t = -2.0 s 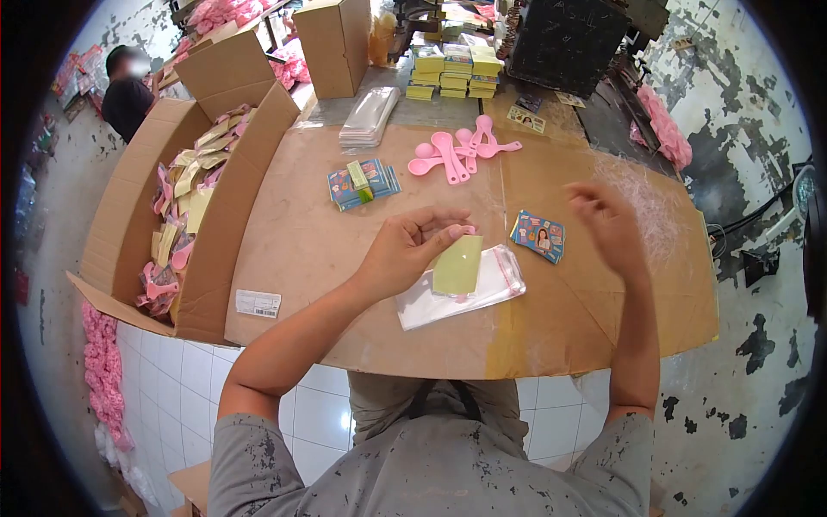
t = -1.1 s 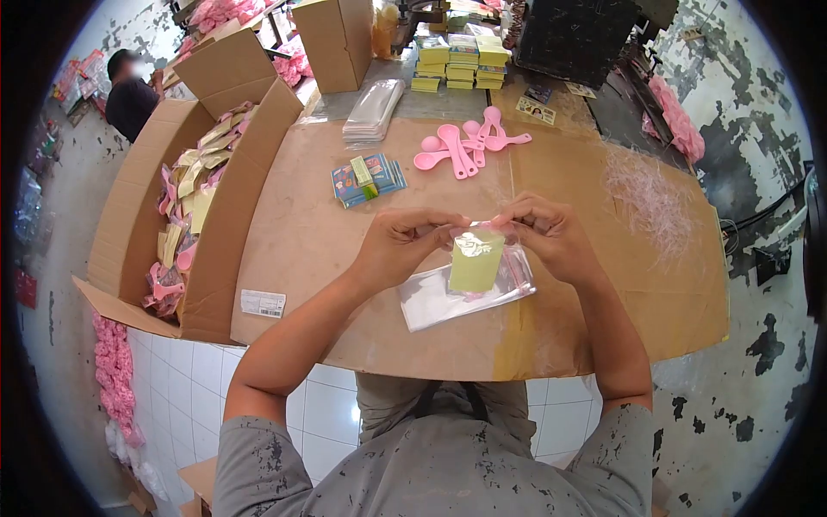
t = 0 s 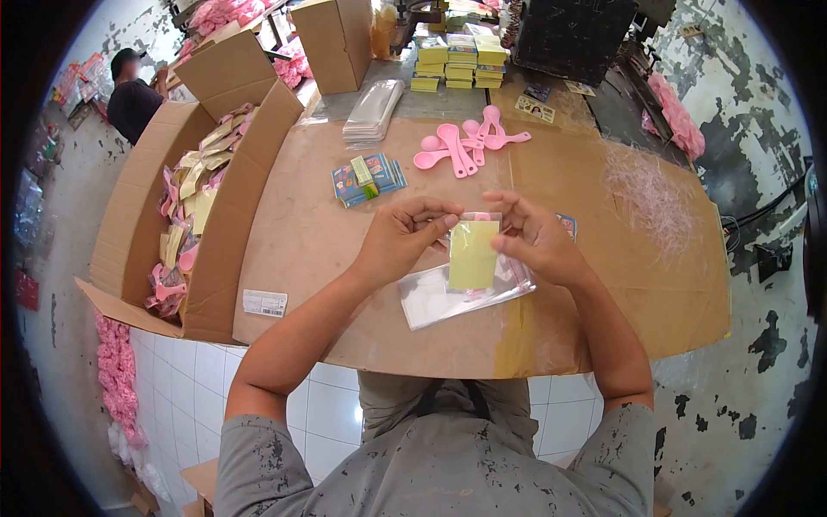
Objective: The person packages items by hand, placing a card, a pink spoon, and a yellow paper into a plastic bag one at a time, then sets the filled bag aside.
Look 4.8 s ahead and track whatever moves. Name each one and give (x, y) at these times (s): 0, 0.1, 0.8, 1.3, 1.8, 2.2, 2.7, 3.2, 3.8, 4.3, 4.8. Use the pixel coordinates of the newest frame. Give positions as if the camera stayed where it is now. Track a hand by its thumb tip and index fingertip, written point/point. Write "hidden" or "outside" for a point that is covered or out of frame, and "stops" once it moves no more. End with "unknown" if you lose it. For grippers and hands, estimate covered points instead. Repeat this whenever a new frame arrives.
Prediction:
blue picture card with yellow back: (566, 226) (566, 226) (547, 230) (533, 224) (506, 259) (522, 204) (481, 239) (440, 261) (445, 262) (444, 263) (454, 276)
clear plastic bag: hidden hidden (466, 282) (460, 262) (463, 214) (459, 249) (473, 254) (452, 259) (457, 253) (454, 259) (461, 275)
pink plastic spoon: (507, 140) (507, 140) (507, 140) (507, 140) (507, 140) (507, 140) (507, 140) (504, 139) (494, 195) (505, 211) (480, 253)
left hand: (452, 219)/(459, 209) (447, 211)/(455, 199) (447, 223)/(445, 198) (467, 253)/(465, 241) (441, 207)/(439, 190) (460, 229)/(452, 193) (472, 253)/(474, 217) (463, 238)/(471, 217) (463, 236)/(472, 223) (466, 238)/(470, 216) (473, 254)/(484, 245)
right hand: (492, 235)/(485, 214) (490, 241)/(482, 220) (561, 225)/(563, 207) (545, 232)/(543, 225) (519, 257)/(511, 247) (533, 209)/(532, 181) (503, 225)/(502, 214) (513, 144)/(497, 122) (520, 198)/(505, 177) (533, 215)/(518, 195) (508, 243)/(484, 227)

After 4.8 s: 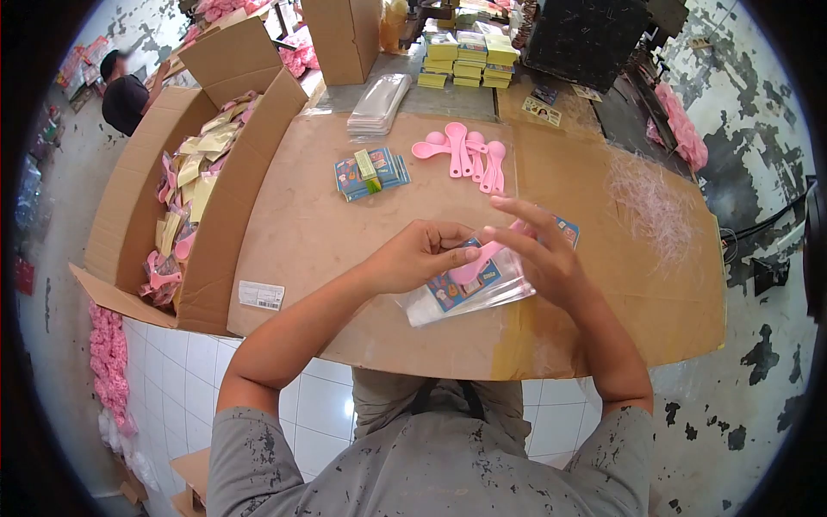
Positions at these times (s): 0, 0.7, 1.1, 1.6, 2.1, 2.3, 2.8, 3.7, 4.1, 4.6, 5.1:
blue picture card with yellow back: (463, 278) (497, 264) (478, 270) (469, 279) (469, 291) (472, 272) (472, 266) (487, 265) (487, 262) (479, 235) hidden
clear plastic bag: (465, 275) (495, 266) (474, 272) (465, 276) (470, 285) (470, 268) (470, 264) (488, 265) (488, 265) (479, 240) hidden
pink plastic spoon: (486, 255) (476, 277) (469, 291) (465, 294) (462, 296) (461, 297) (466, 293) (485, 290) (485, 292) (478, 272) hidden
left hand: (477, 255)/(487, 246) (476, 273)/(495, 229) (471, 247)/(489, 231) (470, 241)/(481, 220) (471, 256)/(481, 223) (461, 235)/(476, 210) (460, 218)/(471, 192) (467, 236)/(479, 225) (469, 236)/(479, 225) (449, 221)/(456, 206) (466, 249)/(466, 227)
right hand: (513, 245)/(491, 228) (521, 234)/(524, 226) (497, 241)/(499, 231) (494, 224)/(497, 206) (510, 202)/(517, 187) (628, 191)/(624, 183) (623, 208)/(627, 179) (519, 237)/(508, 229) (517, 237)/(507, 222) (524, 229)/(516, 205) (562, 225)/(564, 214)

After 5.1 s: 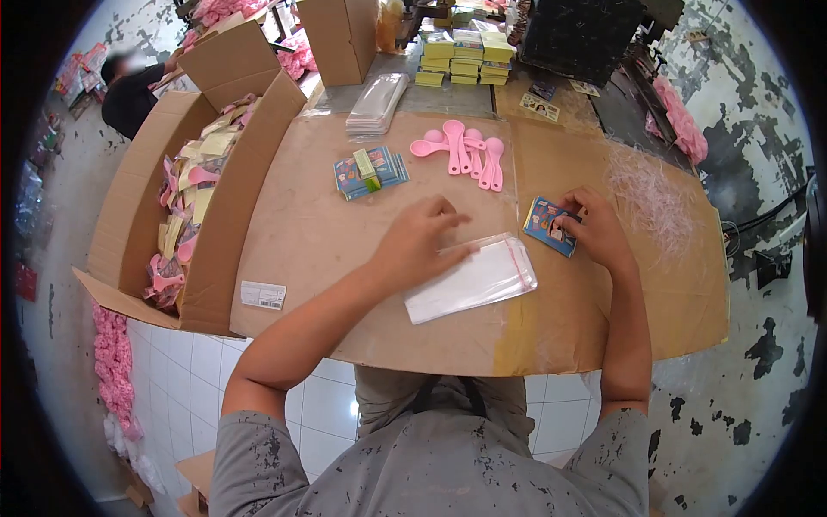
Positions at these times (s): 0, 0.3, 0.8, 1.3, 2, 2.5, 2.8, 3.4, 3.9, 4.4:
blue picture card with yellow back: (550, 225) (552, 218) (522, 233) (527, 206) (516, 218) (471, 232) (437, 251) (432, 248) (438, 275) (431, 264)
clear plastic bag: (470, 278) (470, 279) (461, 222) (458, 252) (460, 254) (468, 252) (456, 249) (448, 250) (448, 281) (471, 263)
pink plastic spoon: (491, 162) (491, 162) (491, 162) (491, 162) (491, 162) (491, 162) (491, 162) (517, 202) (491, 233) (483, 257)
left hand: (465, 245)/(465, 223) (472, 253)/(469, 241) (451, 211)/(451, 189) (468, 236)/(465, 205) (470, 240)/(471, 208) (471, 244)/(477, 208) (463, 229)/(467, 201) (460, 222)/(465, 202) (472, 244)/(484, 238) (468, 249)/(483, 210)
right hand: (561, 220)/(564, 208) (567, 218)/(567, 210) (527, 237)/(525, 221) (541, 210)/(545, 189) (531, 222)/(532, 199) (506, 233)/(503, 210) (506, 193)/(493, 178) (548, 191)/(551, 192) (511, 217)/(491, 187) (505, 229)/(495, 224)

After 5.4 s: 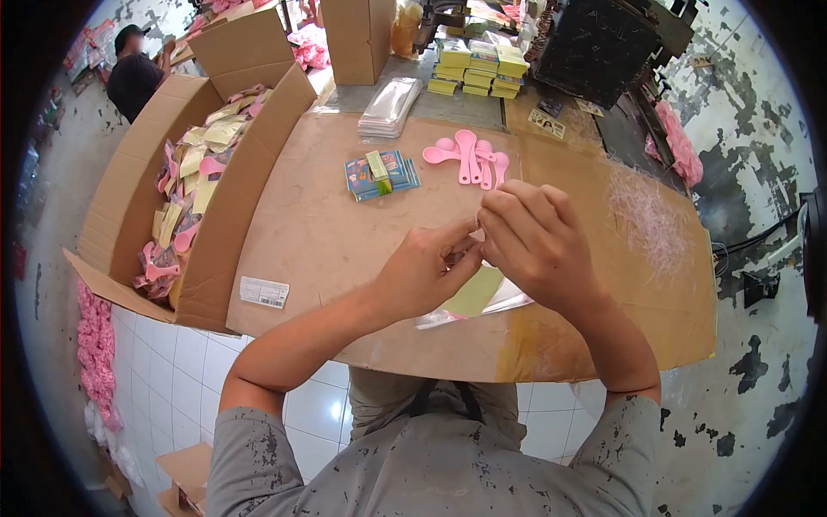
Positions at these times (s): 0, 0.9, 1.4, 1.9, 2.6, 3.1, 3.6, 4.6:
blue picture card with yellow back: (473, 292) (482, 274) (490, 264) (493, 267) (490, 256) (316, 99) hidden hidden
clear plastic bag: (474, 287) (482, 270) (490, 264) (493, 267) (490, 259) (323, 95) hidden hidden
pink plastic spoon: hidden (482, 296) (492, 284) (495, 289) (491, 284) (354, 81) hidden hidden
blue picture card with yellow back: (564, 241) (564, 241) (564, 241) (564, 241) (564, 241) (564, 241) (567, 240) (546, 274)
left hand: (478, 252)/(487, 220) (478, 228)/(489, 215) (479, 238)/(487, 223) (477, 239)/(489, 228) (478, 235)/(487, 220) (352, 138)/(347, 116) (478, 270)/(478, 251) (476, 250)/(478, 248)
right hand: (495, 233)/(495, 211) (597, 225)/(596, 199) (512, 245)/(508, 224) (525, 240)/(517, 232) (513, 255)/(506, 238) (567, 220)/(563, 198) (569, 236)/(574, 224) (543, 276)/(536, 272)

